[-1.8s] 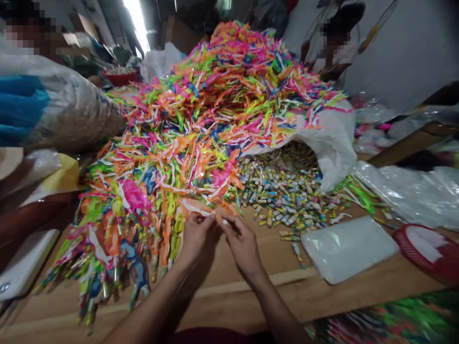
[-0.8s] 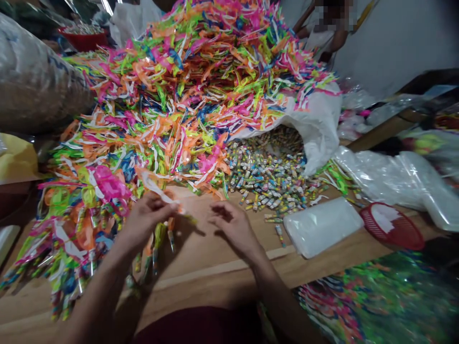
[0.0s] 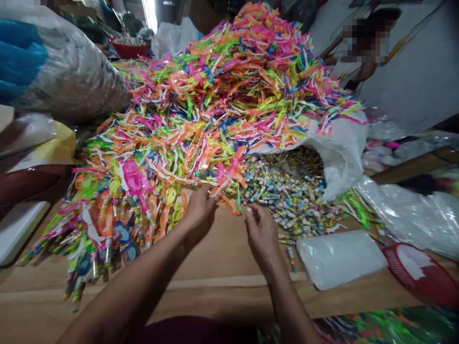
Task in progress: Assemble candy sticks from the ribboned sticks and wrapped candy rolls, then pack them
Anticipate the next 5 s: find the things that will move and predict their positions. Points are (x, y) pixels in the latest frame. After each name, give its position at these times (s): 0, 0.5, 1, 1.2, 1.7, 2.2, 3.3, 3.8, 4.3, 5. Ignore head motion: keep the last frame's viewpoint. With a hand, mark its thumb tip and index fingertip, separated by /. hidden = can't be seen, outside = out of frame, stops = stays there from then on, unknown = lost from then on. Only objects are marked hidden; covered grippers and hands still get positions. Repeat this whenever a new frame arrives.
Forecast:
orange and white ribboned stick: (224, 199) (221, 212) (202, 204) (202, 203) (204, 205) hidden hidden hidden hidden hidden
wrapped candy roll: (250, 210) (244, 211) (229, 215) (225, 219) (223, 222) hidden hidden hidden hidden hidden
orange and white ribboned stick: hidden hidden hidden hidden hidden (227, 200) (205, 201) (206, 203) (186, 195) hidden
wrapped candy roll: hidden hidden hidden hidden hidden (250, 208) (225, 221) (226, 222) (200, 230) hidden
left hand: (218, 198)/(217, 196) (217, 220)/(216, 221) (223, 208)/(217, 216) (223, 208)/(214, 219) (225, 213)/(212, 228) (158, 174)/(146, 165) (220, 209)/(211, 205) (224, 210)/(213, 213) (197, 204)/(187, 200) (238, 226)/(230, 217)
right hand: (248, 213)/(247, 206) (240, 209)/(240, 206) (226, 217)/(224, 211) (221, 220)/(222, 215) (217, 226)/(221, 219) (252, 213)/(245, 209) (224, 225)/(222, 218) (225, 224)/(223, 218) (238, 230)/(236, 223) (252, 223)/(247, 222)

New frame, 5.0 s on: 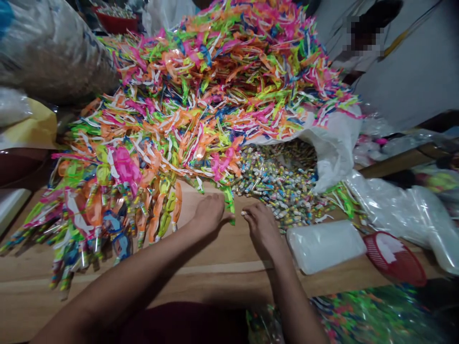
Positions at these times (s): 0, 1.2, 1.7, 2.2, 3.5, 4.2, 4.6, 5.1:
green and white ribboned stick: (229, 200) (198, 197) (198, 196) (180, 186) hidden hidden hidden hidden
wrapped candy roll: (245, 213) (221, 212) (219, 213) (199, 219) hidden hidden hidden hidden
orange and white ribboned stick: hidden hidden hidden hidden hidden (214, 196) (201, 192) (201, 191)
wrapped candy roll: hidden hidden hidden hidden (246, 217) (230, 208) (225, 207) (222, 210)
left hand: (232, 216)/(224, 207) (222, 202)/(210, 206) (222, 203)/(211, 209) (195, 201)/(185, 197) (192, 172)/(192, 174) (216, 184)/(208, 191) (225, 200)/(218, 203) (223, 201)/(213, 205)
right hand: (246, 213)/(241, 212) (223, 214)/(219, 208) (222, 215)/(218, 209) (227, 221)/(225, 213) (245, 217)/(243, 216) (227, 210)/(225, 204) (223, 210)/(219, 203) (221, 212)/(220, 205)

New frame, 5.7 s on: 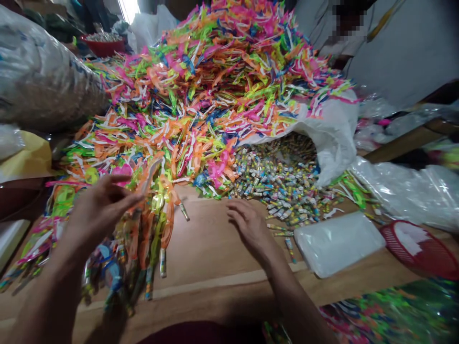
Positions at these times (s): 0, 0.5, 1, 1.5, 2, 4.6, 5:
blue and white ribboned stick: (202, 180) (201, 180) (205, 194) (209, 201) (190, 202) hidden hidden
wrapped candy roll: hidden hidden (219, 216) (222, 203) (216, 216) hidden hidden
wrapped candy roll: hidden hidden hidden hidden hidden (245, 215) (234, 214)
left hand: (154, 192)/(143, 182) (195, 181)/(202, 173) (204, 201)/(210, 196) (214, 211)/(205, 202) (205, 205)/(200, 209) (183, 187)/(182, 183) (190, 201)/(192, 202)
right hand: (229, 212)/(222, 210) (232, 214)/(219, 213) (223, 217)/(217, 216) (219, 205)/(221, 203) (213, 217)/(211, 211) (244, 218)/(242, 217) (236, 213)/(231, 212)

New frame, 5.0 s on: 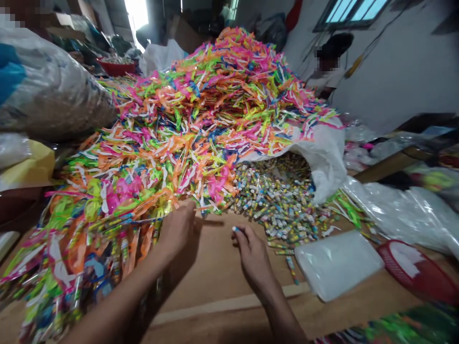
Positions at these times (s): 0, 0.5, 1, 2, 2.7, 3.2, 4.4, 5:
orange and white ribboned stick: (204, 217) (216, 231) (209, 238) (188, 226) hidden hidden hidden hidden
wrapped candy roll: (236, 230) (228, 225) (217, 237) (215, 248) hidden hidden hidden hidden
wrapped candy roll: hidden hidden hidden hidden hidden (245, 230) (228, 238) (231, 241)
left hand: (192, 215)/(193, 216) (205, 234)/(207, 238) (221, 253)/(209, 241) (217, 235)/(205, 241) (154, 197)/(140, 186) (204, 211)/(197, 198) (220, 222)/(209, 225) (219, 226)/(214, 229)
right hand: (237, 229)/(232, 228) (227, 228)/(225, 226) (217, 237)/(214, 233) (215, 250)/(212, 243) (262, 217)/(254, 203) (249, 226)/(238, 214) (224, 239)/(219, 229) (223, 241)/(220, 234)

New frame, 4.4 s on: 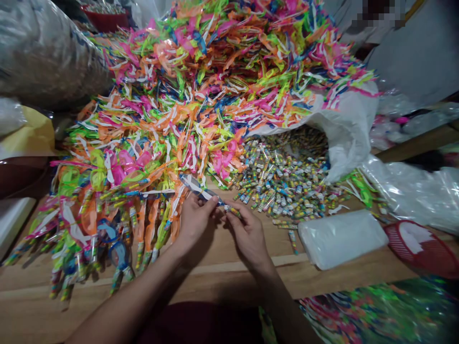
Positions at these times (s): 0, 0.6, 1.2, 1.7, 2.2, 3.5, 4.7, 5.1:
wrapped candy roll: hidden hidden hidden (255, 215) (245, 215) (232, 200) (226, 205) (225, 207)
left hand: (224, 195)/(213, 198) (222, 199)/(217, 202) (221, 201)/(215, 206) (152, 160)/(139, 153) (191, 166)/(193, 162) (223, 190)/(218, 193) (221, 194)/(215, 205) (224, 198)/(218, 212)
right hand: (227, 212)/(222, 202) (226, 213)/(223, 206) (219, 215)/(219, 207) (244, 211)/(244, 207) (244, 212)/(247, 197) (228, 200)/(228, 184) (225, 206)/(220, 200) (222, 210)/(221, 202)

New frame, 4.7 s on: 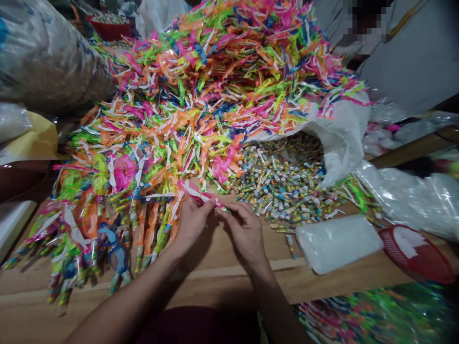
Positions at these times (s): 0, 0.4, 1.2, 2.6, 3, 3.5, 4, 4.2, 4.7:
green and white ribboned stick: hidden hidden hidden (211, 202) (203, 199) (191, 194) (194, 194) (196, 193) (144, 172)
wrapped candy roll: hidden hidden hidden (228, 199) (232, 201) (219, 209) (216, 210) (216, 213) hidden
left hand: (221, 198)/(214, 210) (223, 203)/(217, 216) (192, 216)/(194, 216) (194, 211)/(197, 207) (205, 200)/(196, 186) (210, 196)/(199, 201) (216, 201)/(202, 206) (216, 204)/(202, 208) (147, 180)/(140, 168)
right hand: (224, 211)/(220, 205) (222, 215)/(220, 206) (250, 196)/(250, 194) (223, 200)/(222, 195) (227, 200)/(225, 198) (215, 210)/(213, 200) (215, 212)/(215, 208) (210, 214)/(213, 208) (251, 211)/(245, 211)

